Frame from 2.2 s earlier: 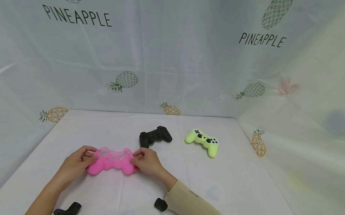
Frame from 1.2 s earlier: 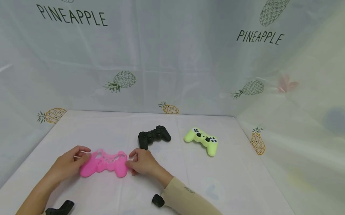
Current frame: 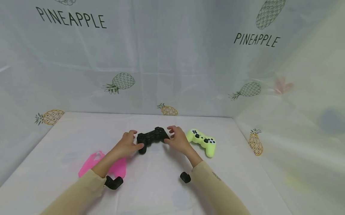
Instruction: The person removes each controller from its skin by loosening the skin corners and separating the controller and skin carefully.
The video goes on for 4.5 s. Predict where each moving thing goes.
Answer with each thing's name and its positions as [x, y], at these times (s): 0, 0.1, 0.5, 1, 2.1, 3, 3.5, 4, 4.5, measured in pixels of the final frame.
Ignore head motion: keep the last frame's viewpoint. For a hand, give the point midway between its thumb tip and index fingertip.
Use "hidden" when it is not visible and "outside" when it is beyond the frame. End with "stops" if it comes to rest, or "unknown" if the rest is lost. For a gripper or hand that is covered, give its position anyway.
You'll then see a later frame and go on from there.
black game controller: [153, 137] [153, 137] [153, 136] [153, 136] [125, 134] [111, 137] stops
left hand: [139, 140] [139, 141] [141, 141] [141, 141] [114, 134] [100, 139] [99, 139] [104, 128] [135, 126]
right hand: [166, 135] [165, 136] [162, 135] [162, 135] [140, 138] [127, 142] [128, 143] [148, 137] [183, 133]

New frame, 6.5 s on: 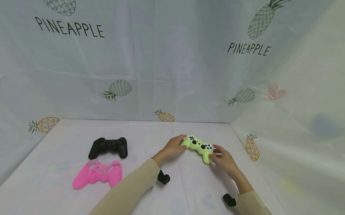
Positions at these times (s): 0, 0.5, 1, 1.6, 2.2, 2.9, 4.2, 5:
white controller in lime green skin: [198, 146] [197, 146] [191, 148] [173, 149] [163, 153] [159, 158] [156, 162] [153, 164]
left hand: [187, 142] [187, 142] [181, 143] [162, 145] [150, 151] [146, 157] [152, 162] [149, 166]
right hand: [213, 153] [212, 153] [206, 153] [189, 152] [178, 152] [175, 156] [172, 164] [169, 169]

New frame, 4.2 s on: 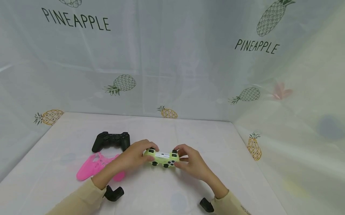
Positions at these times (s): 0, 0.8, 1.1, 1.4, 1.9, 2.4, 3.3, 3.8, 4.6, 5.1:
left hand: [155, 157] [152, 161] [151, 163] [151, 163] [151, 163] [150, 164] [150, 164] [150, 163] [153, 160] [153, 159]
right hand: [175, 160] [172, 165] [169, 163] [167, 163] [167, 165] [168, 158] [167, 161] [167, 159] [176, 156] [178, 159]

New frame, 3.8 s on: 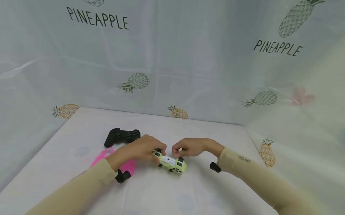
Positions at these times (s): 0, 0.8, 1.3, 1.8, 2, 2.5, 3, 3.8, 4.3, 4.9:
white controller in lime green skin: [169, 162] [170, 159] [171, 159] [171, 158] [172, 158] stops
left hand: [161, 162] [163, 159] [164, 158] [165, 157] [165, 157] [166, 156] [166, 156] stops
right hand: [177, 160] [187, 157] [188, 160] [188, 158] [188, 157] [185, 158] [185, 156] [184, 156] [191, 160] [192, 160]

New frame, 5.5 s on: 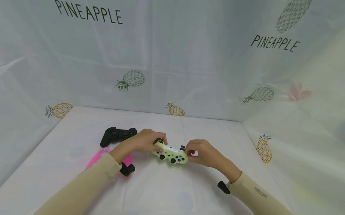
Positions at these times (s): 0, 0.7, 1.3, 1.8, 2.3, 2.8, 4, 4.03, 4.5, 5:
left hand: [164, 151] [164, 150] [164, 150] [164, 150] [165, 151] [164, 152] [169, 155] stops
right hand: [189, 158] [192, 165] [191, 166] [188, 157] [175, 153] [175, 157] [180, 159] stops

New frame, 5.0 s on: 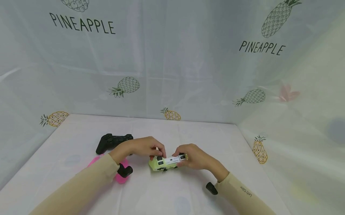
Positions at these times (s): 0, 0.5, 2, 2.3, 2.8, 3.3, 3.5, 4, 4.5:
white controller in lime green skin: [169, 162] [169, 162] [169, 160] [169, 158] [167, 156] [167, 156] [167, 157] [168, 151] [167, 150]
left hand: [163, 159] [164, 161] [159, 155] [155, 154] [152, 153] [154, 149] [158, 149] [160, 151] [159, 152]
right hand: [176, 165] [177, 165] [178, 163] [177, 161] [174, 157] [173, 157] [173, 158] [173, 151] [171, 149]

